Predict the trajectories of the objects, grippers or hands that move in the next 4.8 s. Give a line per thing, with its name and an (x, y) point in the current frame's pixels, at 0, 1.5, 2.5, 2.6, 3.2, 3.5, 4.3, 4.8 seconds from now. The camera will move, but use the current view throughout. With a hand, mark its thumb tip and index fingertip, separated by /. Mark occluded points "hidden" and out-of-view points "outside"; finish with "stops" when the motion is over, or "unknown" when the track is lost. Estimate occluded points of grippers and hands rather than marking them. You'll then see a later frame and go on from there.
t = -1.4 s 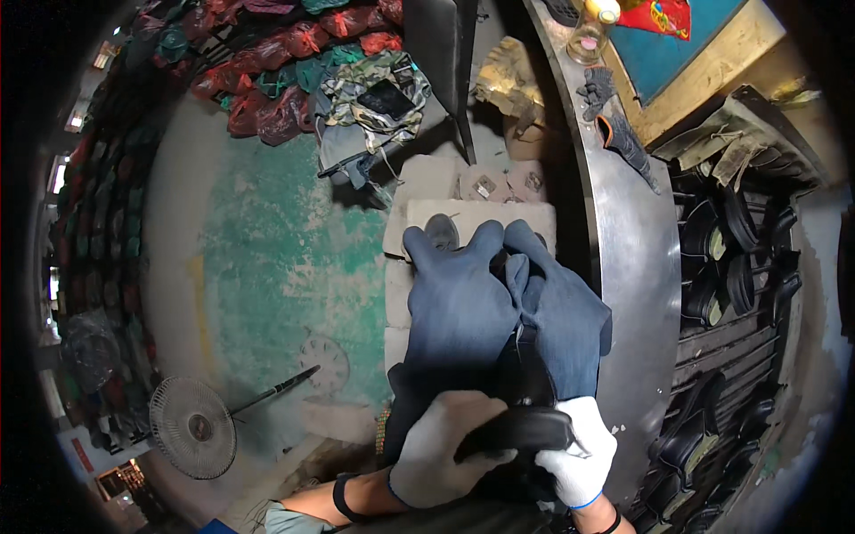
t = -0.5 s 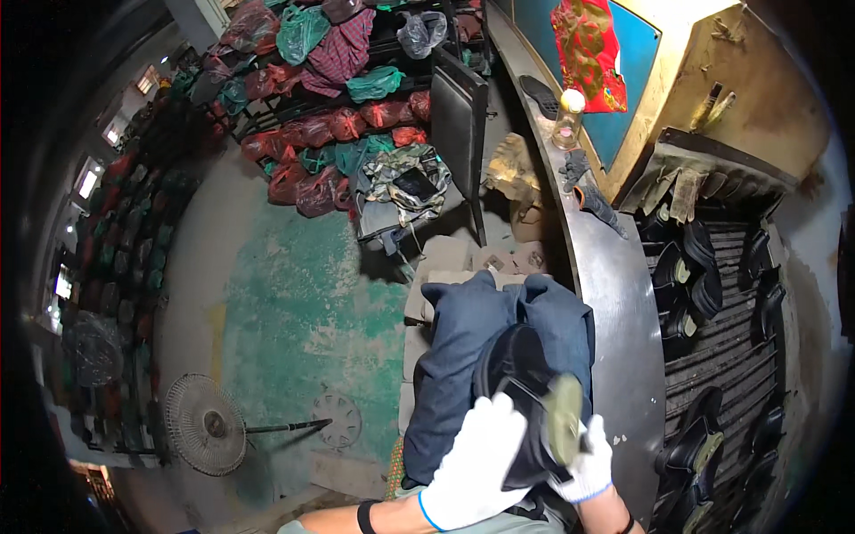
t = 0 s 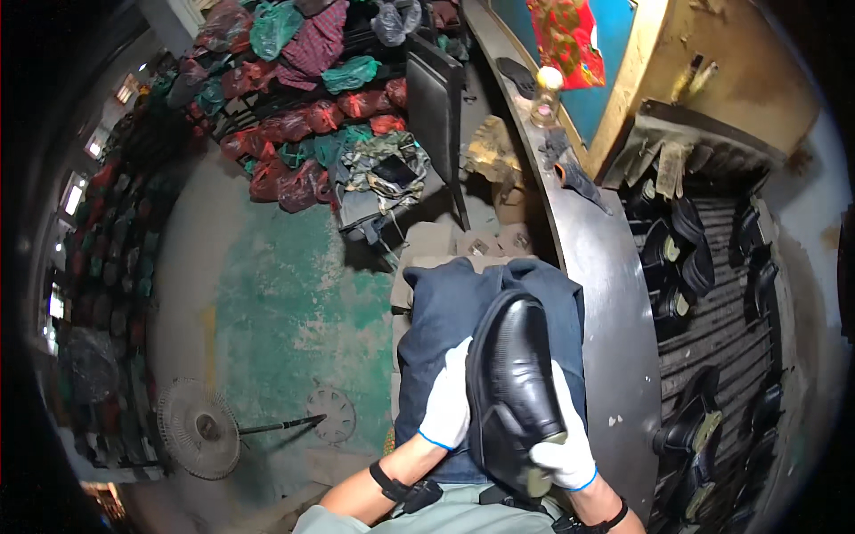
black leather shoe on a last: (518, 387) (652, 418) (699, 388) stops
black rubber sole: (476, 394) (616, 404) hidden hidden hidden hidden hidden hidden
black leather shoe on a last: (671, 307) (671, 307) (671, 307) (671, 307) (702, 373) (645, 360) (527, 381) (521, 378)
black rubber sole: (697, 271) (697, 271) (488, 389) (486, 393) (501, 396) (519, 343) (515, 297) (509, 304)
left hand: (448, 354)/(480, 340) (651, 340)/(653, 311) (502, 340)/(501, 291) (500, 341)/(499, 294) (498, 333)/(528, 321) (524, 287)/(554, 263) (486, 318)/(546, 274) (494, 351)/(541, 277)
right hand: (540, 434)/(544, 374) (656, 467)/(670, 405) (665, 373)/(691, 346) (665, 359)/(696, 336) (712, 404)/(698, 352) (639, 427)/(623, 367) (517, 462)/(567, 388) (501, 457)/(556, 376)

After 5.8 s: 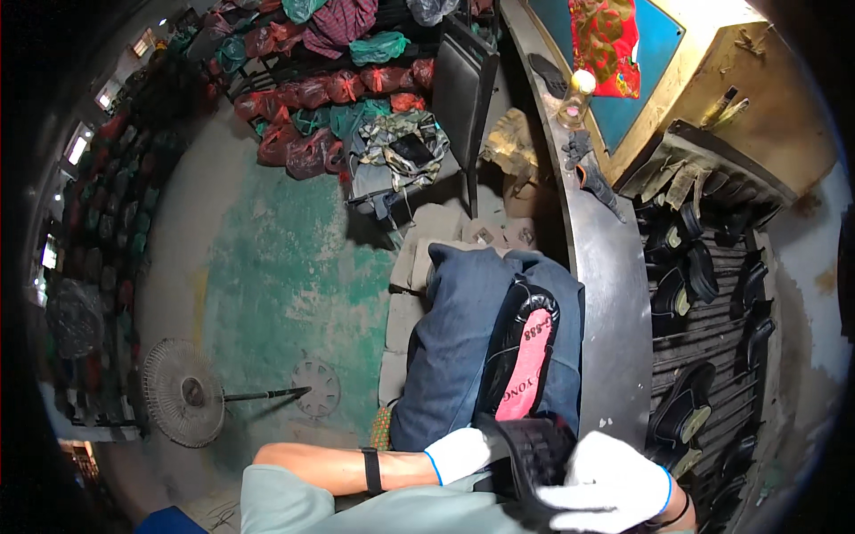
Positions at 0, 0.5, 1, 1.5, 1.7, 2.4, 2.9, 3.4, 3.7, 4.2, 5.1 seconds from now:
black leather shoe on a last: (518, 354) (526, 317) (530, 300) (535, 349) (541, 374) (508, 398) (505, 383) (576, 428) (667, 431) (693, 396) (693, 396)
black rubber sole: (532, 454) (545, 405) (531, 367) (499, 331) (507, 352) (498, 339) (461, 381) (534, 419) (646, 420) hidden hidden
black leather shoe on a last: (671, 294) (671, 294) (671, 294) (671, 294) (671, 294) (671, 294) (671, 294) (671, 294) (671, 294) (674, 308) (682, 358)
black rubber sole: (703, 271) (703, 271) (703, 271) (703, 271) (703, 271) (703, 271) (703, 271) (703, 271) (703, 271) (726, 294) (517, 384)
left hand: (487, 459)/(507, 446) (513, 416)/(532, 378) (521, 350)/(501, 321) (555, 439)/(512, 337) (513, 456)/(541, 411) (501, 405)/(500, 325) (474, 312)/(485, 282) (578, 324)/(581, 325) (642, 381)/(654, 350) (700, 352)/(706, 342) (534, 330)/(555, 308)
right hand: (553, 513)/(542, 487) (552, 436)/(548, 384) (546, 365)/(562, 327) (569, 431)/(568, 386) (569, 403)/(535, 382) (492, 430)/(550, 323) (516, 457)/(526, 366) (590, 476)/(577, 403) (674, 442)/(676, 436) (661, 395)/(690, 376) (677, 406)/(646, 353)

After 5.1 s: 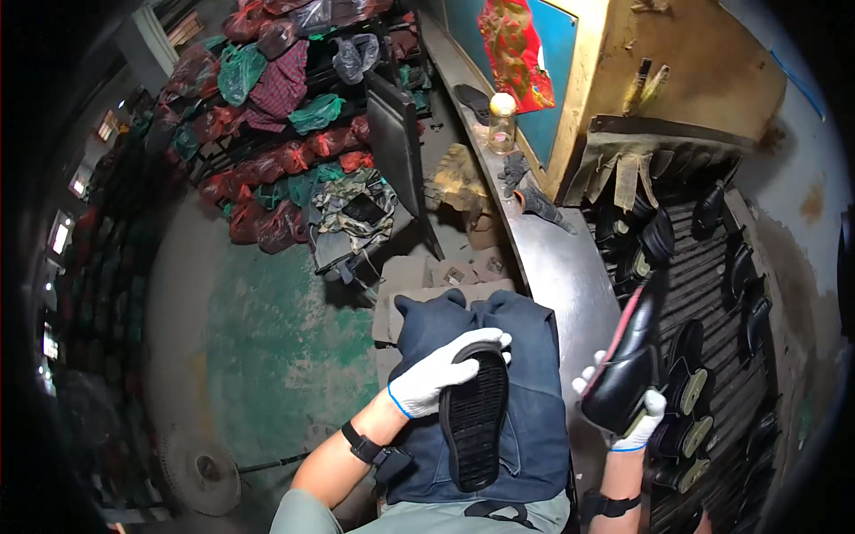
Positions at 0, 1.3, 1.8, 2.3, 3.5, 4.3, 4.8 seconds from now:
black leather shoe on a last: (625, 360) (488, 417) (502, 410) (477, 351) (476, 357) (507, 412) (458, 419)
black rubber sole: (474, 417) (471, 341) (511, 350) (487, 407) (477, 402) (461, 406) (488, 410)
left hand: (478, 365)/(501, 338) (438, 372)/(497, 315) (503, 412)/(536, 319) (490, 469)/(514, 457) (466, 401)/(444, 368) (484, 485)/(484, 440) (428, 384)/(471, 384)
right hand: (652, 398)/(612, 353) (491, 491)/(533, 403) (487, 433)/(514, 359) (507, 377)/(493, 357) (495, 412)/(514, 372) (549, 430)/(510, 413) (510, 413)/(511, 377)

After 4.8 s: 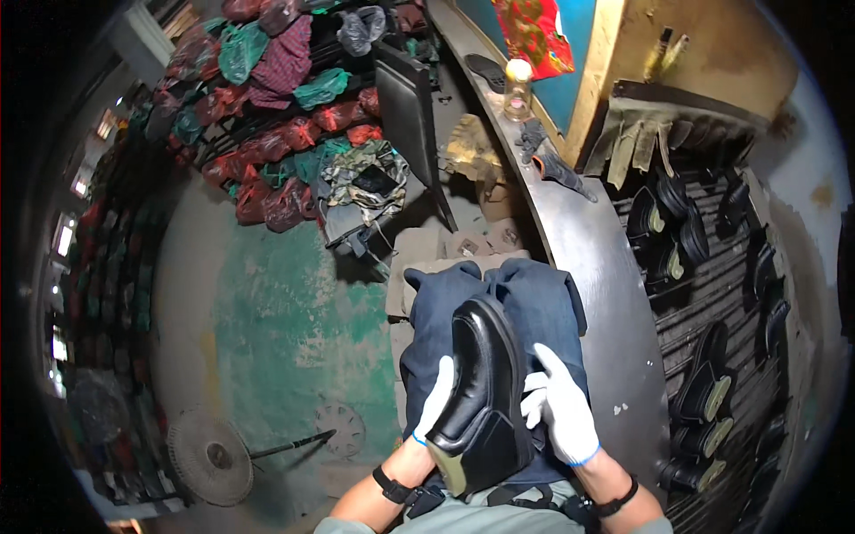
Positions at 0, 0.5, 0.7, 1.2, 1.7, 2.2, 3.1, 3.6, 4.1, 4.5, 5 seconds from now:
black leather shoe on a last: (478, 398) (497, 422) (499, 409) (568, 416) (649, 393) (701, 371) stops
black rubber sole: (512, 387) (475, 352) (466, 342) (525, 419) (628, 379) (693, 343) hidden hidden hidden hidden hidden
black leather shoe on a last: (664, 262) (664, 262) (664, 262) (664, 262) (664, 262) (664, 262) (693, 352) (599, 358) (528, 381) (525, 383) (540, 403)
black rubber sole: (693, 238) (693, 238) (693, 238) (693, 238) (693, 238) (628, 359) (501, 381) (506, 312) (499, 290) (500, 296) (516, 334)
left hand: (446, 360)/(492, 360) (492, 397)/(476, 350) (497, 378)/(472, 329) (544, 316)/(554, 316) (523, 349)/(535, 343) (560, 381)/(574, 336) (509, 366)/(508, 292) (479, 275)/(525, 235) (469, 329)/(528, 260) (475, 332)/(535, 266) (530, 405)/(553, 279)
right hand: (535, 391)/(535, 352) (498, 405)/(507, 314) (505, 485)/(533, 375) (601, 453)/(575, 384) (726, 330)/(733, 316) (626, 394)/(639, 364) (713, 382)/(684, 329) (550, 457)/(637, 359) (525, 464)/(579, 383) (516, 468)/(567, 378) (510, 420)/(553, 341)

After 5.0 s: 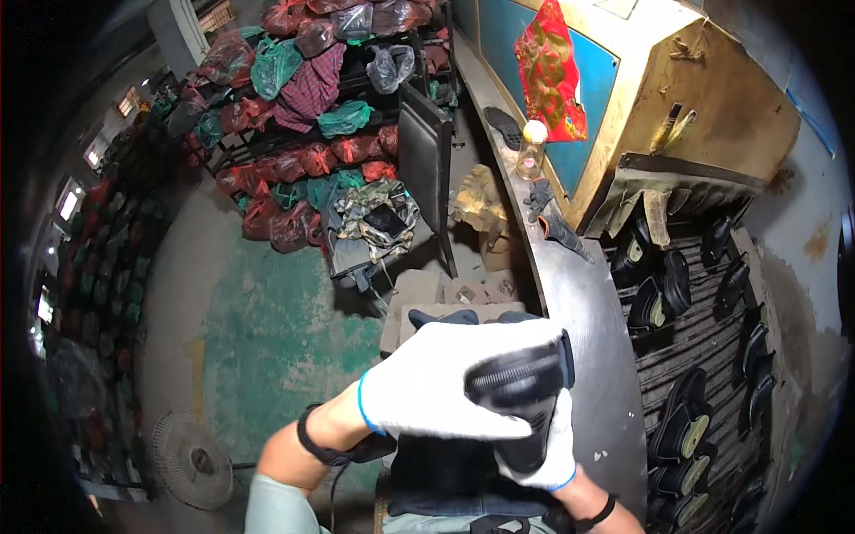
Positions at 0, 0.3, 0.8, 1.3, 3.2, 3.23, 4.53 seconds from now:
black leather shoe on a last: (528, 441) (515, 428) (499, 413) (485, 378) (532, 434) (528, 436) (499, 428)
black rubber sole: (514, 378) (501, 412) (517, 508) (497, 425) (498, 429) (494, 437) (484, 371)
left hand: (522, 437)/(547, 333) (493, 512)/(516, 500) (477, 492)/(500, 478) (490, 462)/(501, 421) (493, 377)/(486, 346) (497, 375)/(489, 346) (485, 391)/(474, 355)
right hand: (498, 456)/(541, 387) (555, 403)/(543, 335) outside (527, 482)/(517, 433) (564, 454)/(532, 431) (562, 458)/(530, 433) (476, 507)/(515, 416)

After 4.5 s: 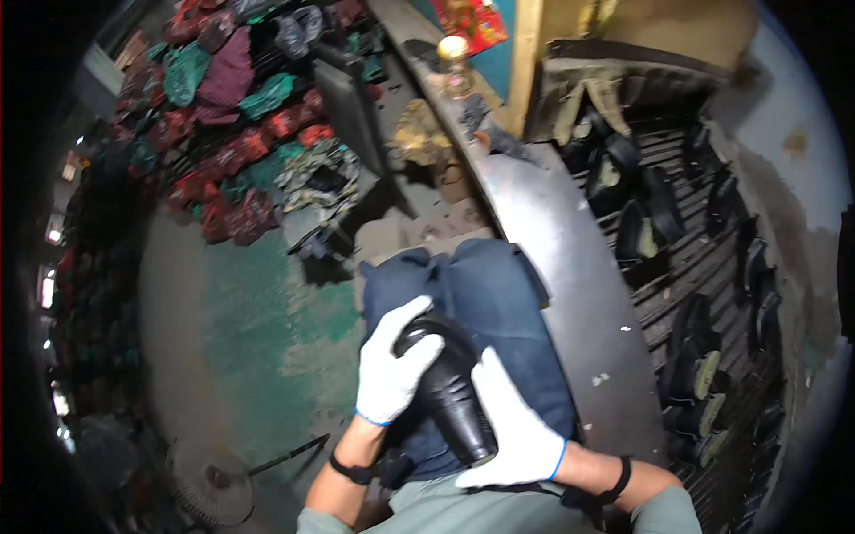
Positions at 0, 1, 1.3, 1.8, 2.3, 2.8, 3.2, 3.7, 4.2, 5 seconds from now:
black leather shoe on a last: (450, 390) (673, 313) stops
black rubber sole: (417, 326) (619, 308) (656, 302) hidden hidden hidden hidden hidden hidden hidden
black leather shoe on a last: (636, 234) (636, 234) (636, 234) (646, 237) (603, 308) (467, 391) (436, 393) (422, 372) (414, 354) (404, 330)
black rubber sole: (663, 204) (661, 209) (535, 329) (444, 388) (431, 398) (359, 326) (378, 305) (369, 298) (429, 365) (435, 416)
left hand: (437, 344)/(418, 305) (507, 391)/(509, 355) (493, 354)/(507, 311) (447, 362)/(446, 315) (432, 336)/(465, 298) (367, 325)/(437, 253) (377, 343)/(442, 257) (362, 357)/(437, 253) (490, 462)/(518, 439) (463, 438)/(455, 399)
right hand: (461, 474)/(478, 366) (668, 219)/(675, 211) (592, 371)/(601, 339) (646, 245)/(649, 235) (653, 349)/(584, 297) (502, 469)/(536, 363) (493, 463)/(518, 362) (480, 443)/(508, 349) (503, 329)/(480, 263) (502, 453)/(469, 419)

